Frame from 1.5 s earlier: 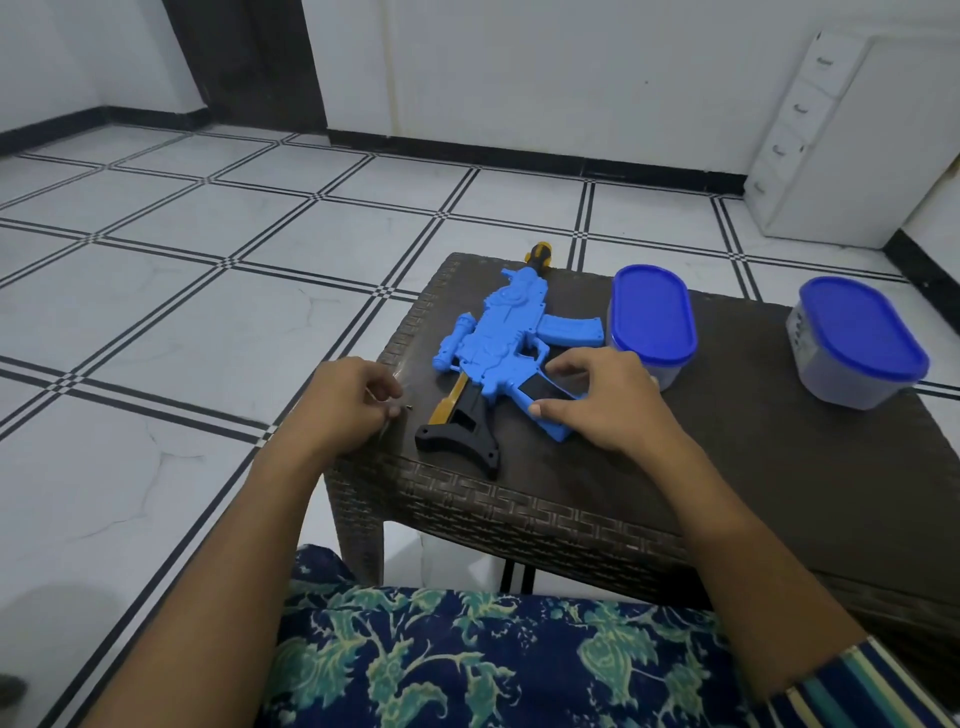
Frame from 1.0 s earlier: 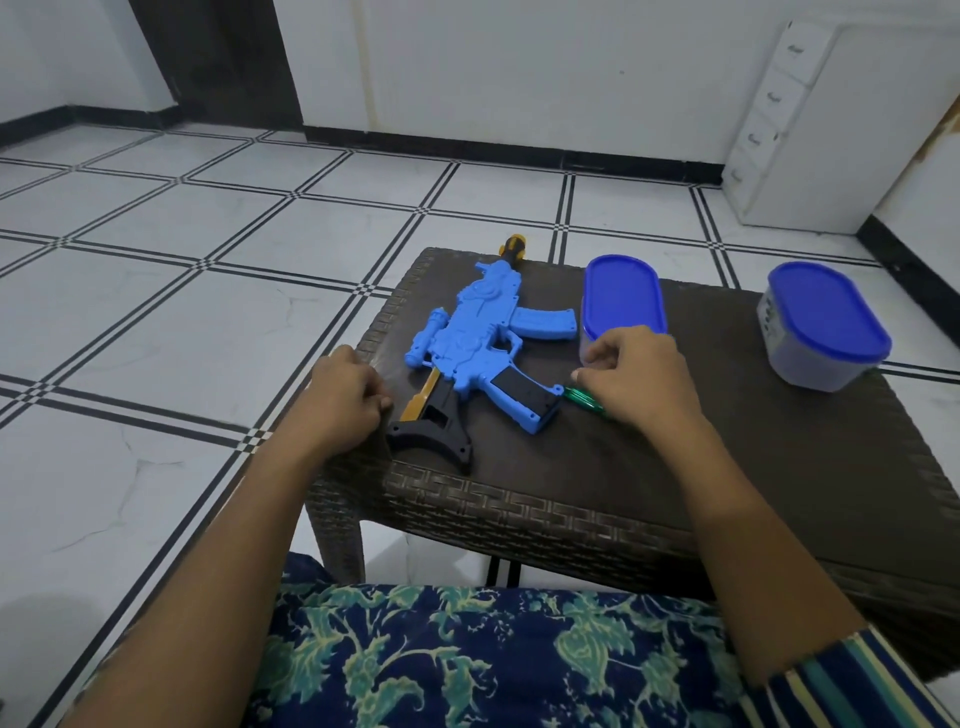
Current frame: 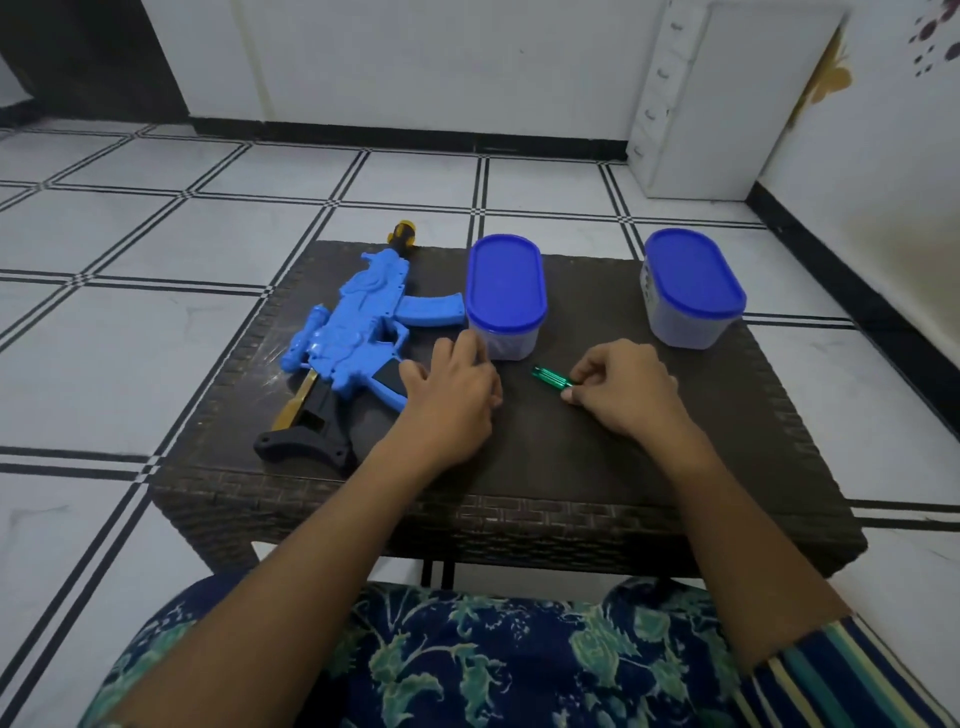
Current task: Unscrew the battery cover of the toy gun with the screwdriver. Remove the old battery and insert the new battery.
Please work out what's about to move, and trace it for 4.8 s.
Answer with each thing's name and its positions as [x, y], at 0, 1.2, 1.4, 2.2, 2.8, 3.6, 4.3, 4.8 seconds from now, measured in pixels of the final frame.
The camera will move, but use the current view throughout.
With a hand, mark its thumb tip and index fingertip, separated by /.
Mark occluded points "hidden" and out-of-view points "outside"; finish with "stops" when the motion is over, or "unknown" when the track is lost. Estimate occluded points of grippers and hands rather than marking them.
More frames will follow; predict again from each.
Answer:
blue toy gun: [353, 333] [347, 326] [343, 327] [345, 327] [322, 337] [318, 340] [311, 344] [311, 344]
green-handled screwdriver: [559, 383] [573, 390] [573, 390] [557, 381] [546, 373] [512, 316] [408, 325] [411, 340]
black battery cover: [390, 377] [411, 389] [407, 383] [497, 375] [493, 403] stops
left hand: [490, 389]/[495, 390] [436, 405]/[409, 385] [429, 389]/[394, 396] [423, 416]/[426, 360] [428, 423]/[420, 362] [431, 418]/[427, 357] [434, 412]/[419, 350] [430, 407]/[423, 354]
right hand: [556, 391]/[563, 377] [446, 393]/[432, 366] [437, 388]/[429, 367] [497, 391]/[508, 360] [551, 384]/[565, 369] [517, 326]/[526, 319] [415, 333]/[421, 312] [413, 352]/[418, 362]

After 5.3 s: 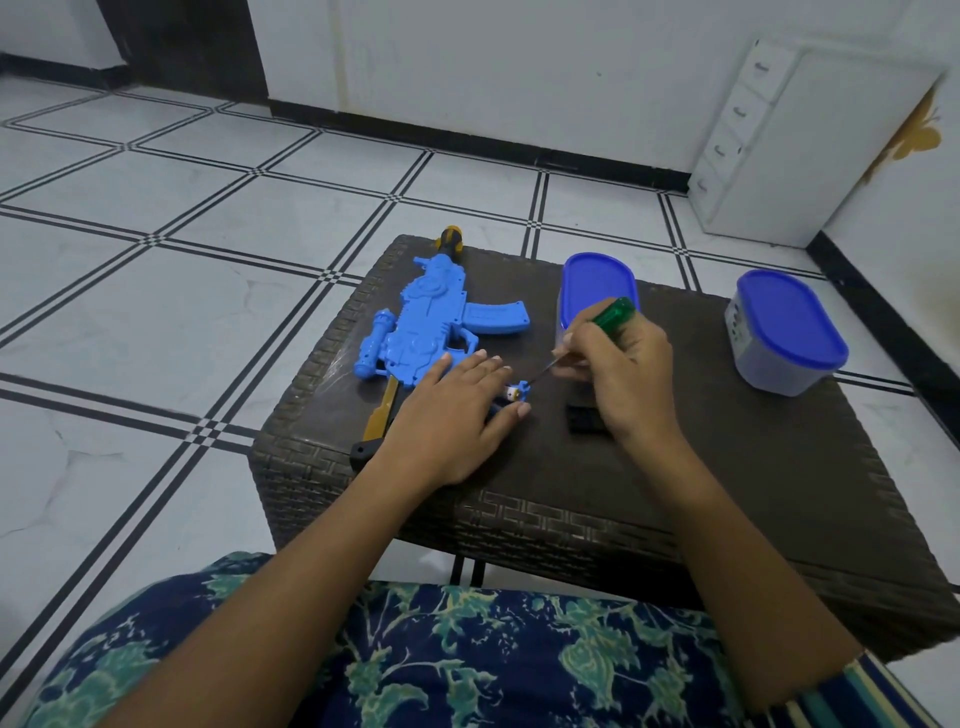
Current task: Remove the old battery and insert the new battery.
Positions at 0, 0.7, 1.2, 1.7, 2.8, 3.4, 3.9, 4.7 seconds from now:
green-handled screwdriver: [594, 329] [581, 349] [618, 372] [609, 322] [546, 332] [534, 331] [545, 342] [574, 332]
white AA battery: [513, 393] [564, 387] [596, 384] [591, 396] hidden hidden hidden hidden
left hand: [527, 400]/[515, 360] [509, 337]/[507, 348] [520, 397]/[504, 346] [516, 421]/[505, 356] [522, 418]/[505, 352] [518, 417]/[505, 352] [519, 413]/[507, 354] [522, 425]/[502, 351]
right hand: [575, 331]/[567, 344] [542, 362]/[546, 356] [596, 387]/[617, 372] [584, 328]/[589, 363] [522, 330]/[539, 368] [517, 327]/[527, 363] [518, 353]/[513, 372] [547, 335]/[537, 368]

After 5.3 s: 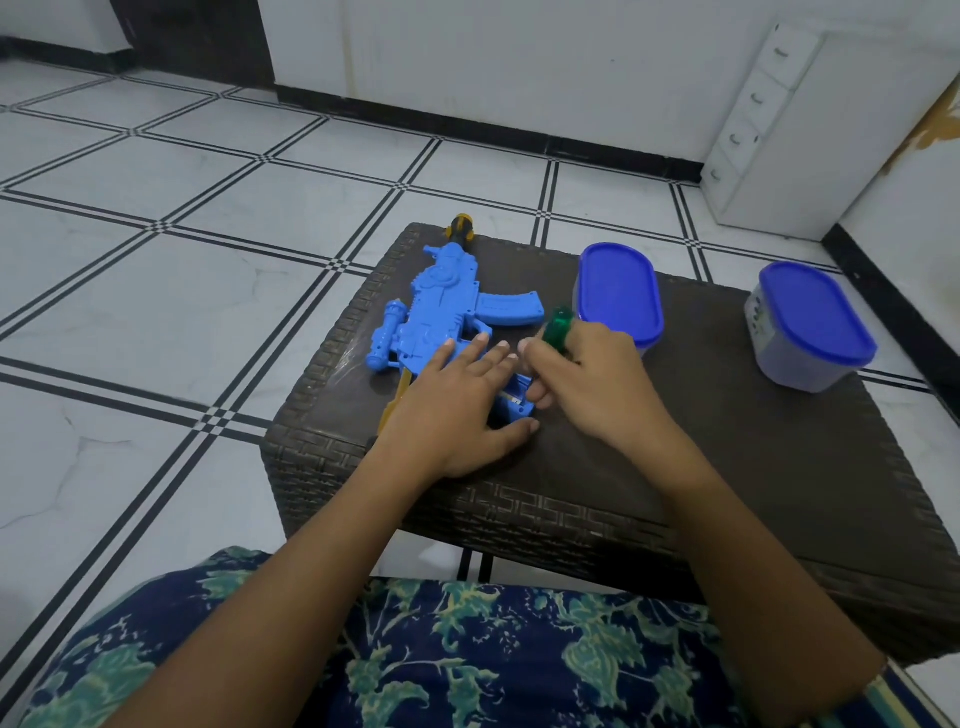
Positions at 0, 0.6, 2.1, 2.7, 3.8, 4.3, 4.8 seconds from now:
green-handled screwdriver: [554, 336] [589, 321] [556, 360] [564, 363] [659, 382] [659, 401] [685, 399]
white AA battery: hidden [507, 394] hidden [512, 365] [606, 396] [615, 396] [620, 397]
left hand: [539, 415]/[521, 346] [540, 401]/[513, 338] [530, 388]/[510, 373] [528, 382]/[520, 362] [537, 423]/[520, 357] [525, 440]/[522, 367] [537, 423]/[526, 379]
right hand: [527, 339]/[532, 369] [554, 312]/[538, 324] [532, 377]/[525, 364] [531, 381]/[530, 367] [619, 396]/[628, 390] [641, 421]/[626, 402] [658, 424]/[654, 389]

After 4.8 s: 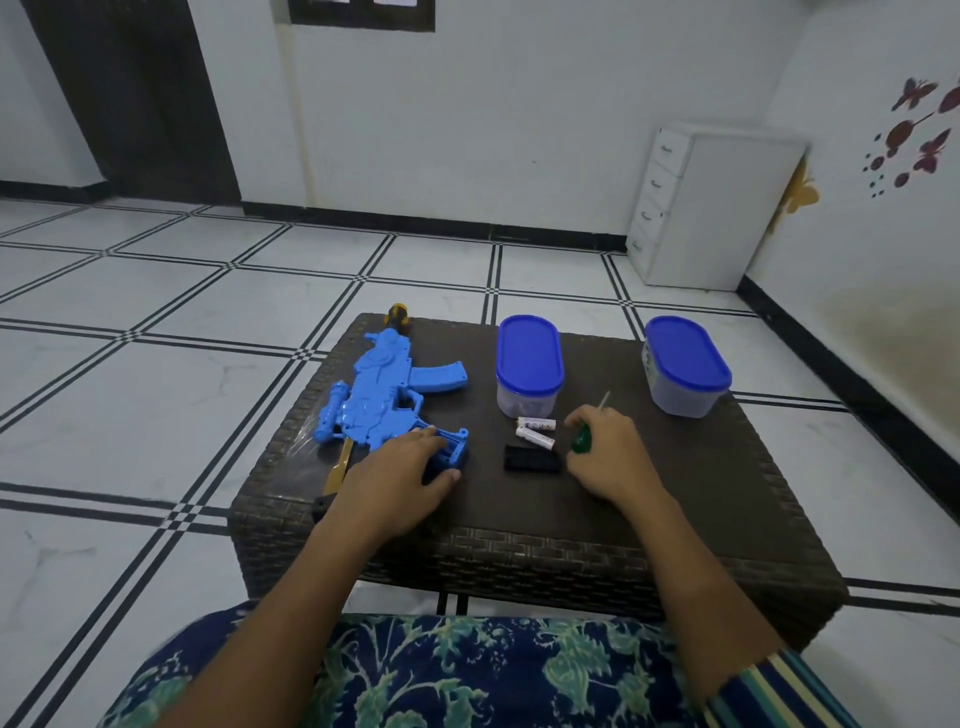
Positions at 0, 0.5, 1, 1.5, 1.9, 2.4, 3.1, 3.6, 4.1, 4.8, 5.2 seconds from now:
blue toy gun: [370, 404] [371, 404] [374, 397] [380, 386] [406, 340] [426, 345] [428, 346] [411, 344] [389, 398] stops
left hand: [462, 464]/[453, 431] [451, 451]/[446, 434] [431, 471]/[412, 411] [385, 462]/[351, 405] [345, 434]/[364, 363] [348, 410]/[379, 354] [352, 404]/[383, 353] [345, 416]/[360, 344] [374, 454]/[352, 387] [378, 458]/[348, 391] [378, 457]/[355, 398]
right hand: [569, 456]/[563, 427] [574, 439]/[565, 432] [428, 466]/[435, 432] [413, 456]/[425, 421] [374, 454]/[408, 408] [370, 453]/[413, 391] [372, 452]/[411, 387] [370, 458]/[403, 400] [381, 464]/[405, 420] [389, 466]/[396, 443] [402, 484]/[414, 472]

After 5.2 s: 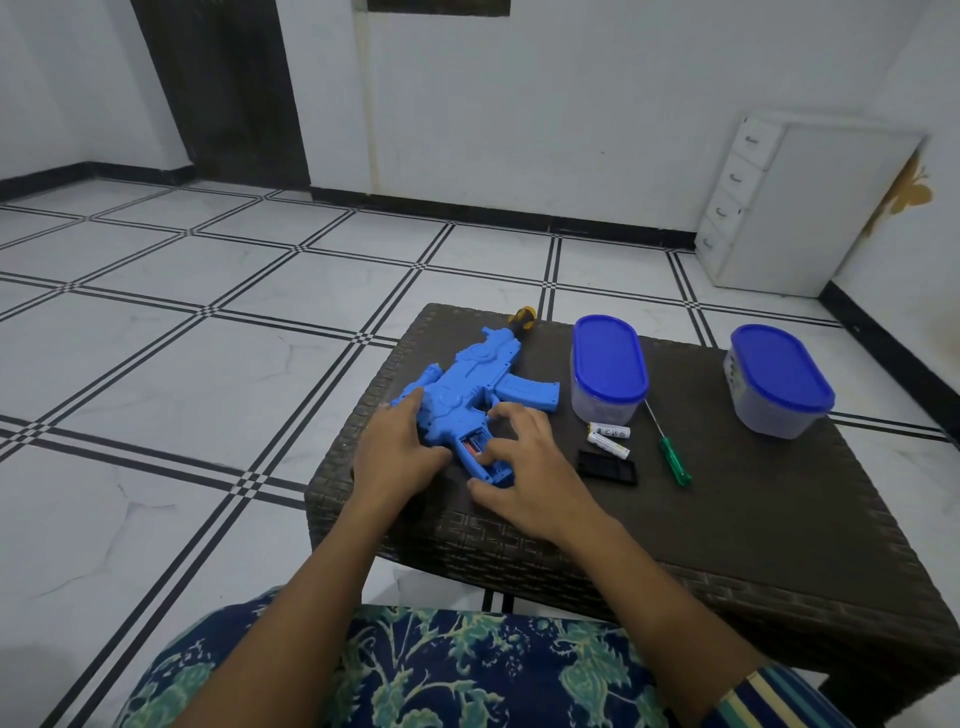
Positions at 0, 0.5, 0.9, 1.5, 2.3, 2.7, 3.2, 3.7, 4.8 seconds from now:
red AA battery: [473, 449] [473, 449] [475, 448] [479, 448] [602, 428] [578, 439] [588, 442] [598, 446] [598, 446]
clear plastic container: [770, 408] [770, 408] [770, 408] [770, 408] [770, 408] [770, 408] [770, 408] [782, 413] [751, 446]
blue oval container lid: [782, 368] [782, 368] [782, 368] [782, 368] [782, 368] [782, 368] [782, 368] [791, 367] [781, 389]
left hand: [447, 452]/[426, 392] [442, 454]/[456, 422] [468, 430]/[468, 452] [446, 428]/[478, 434] [523, 449]/[548, 419] [564, 442]/[581, 419] [642, 415]/[650, 398] [752, 426]/[776, 383] [763, 445]/[773, 439]
right hand: [472, 482]/[484, 471] [478, 493]/[492, 483] [483, 491]/[491, 480] [465, 481]/[489, 467] [591, 426]/[598, 424] [577, 427]/[575, 425] [755, 417]/[786, 393] [789, 437]/[815, 396] [712, 462]/[750, 429]

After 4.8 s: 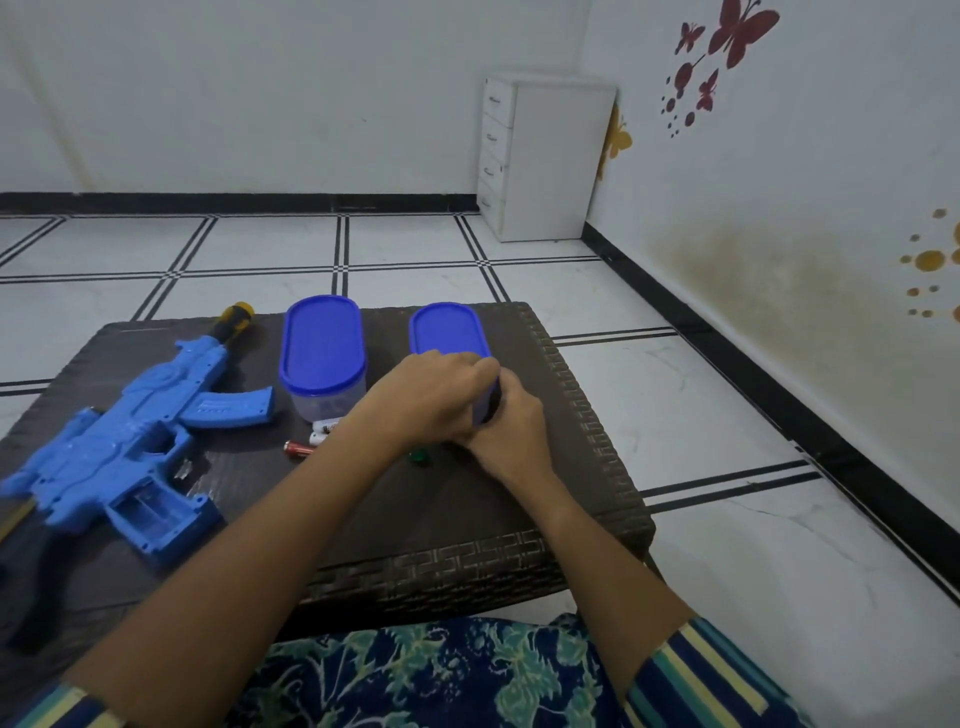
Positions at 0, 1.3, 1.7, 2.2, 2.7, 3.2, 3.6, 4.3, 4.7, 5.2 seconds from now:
white AA battery: [326, 426] [326, 426] [326, 426] [348, 434] [347, 431] [431, 343] [483, 352] hidden hidden [452, 388]
white AA battery: [318, 438] [318, 438] [318, 438] [328, 444] [328, 441] [404, 347] [457, 369] [459, 376] hidden hidden
red AA battery: [300, 449] [300, 449] [300, 449] [288, 457] [201, 340] [292, 320] [415, 355] hidden hidden hidden
clear plastic container: [477, 398] [419, 375] [409, 377] stops
blue oval container lid: [450, 339] [290, 335] [243, 344] [243, 344] [243, 344] [243, 344] [243, 344] [243, 344] [243, 344] [287, 331]
left hand: [470, 397]/[470, 390] [236, 346]/[227, 369] [287, 450]/[317, 440] [279, 460]/[285, 449] [210, 357]/[206, 343] [300, 330]/[294, 326] [427, 356]/[424, 365] [448, 371]/[441, 378] [383, 339]/[374, 320] [291, 332]/[263, 319]
right hand: [443, 426]/[475, 380] [421, 367]/[445, 320] [330, 437]/[330, 422] [338, 452]/[351, 417] [336, 451]/[352, 435] [409, 341]/[418, 352] [465, 348]/[474, 355] [457, 374]/[462, 373] [446, 354]/[471, 346] [311, 323]/[360, 299]

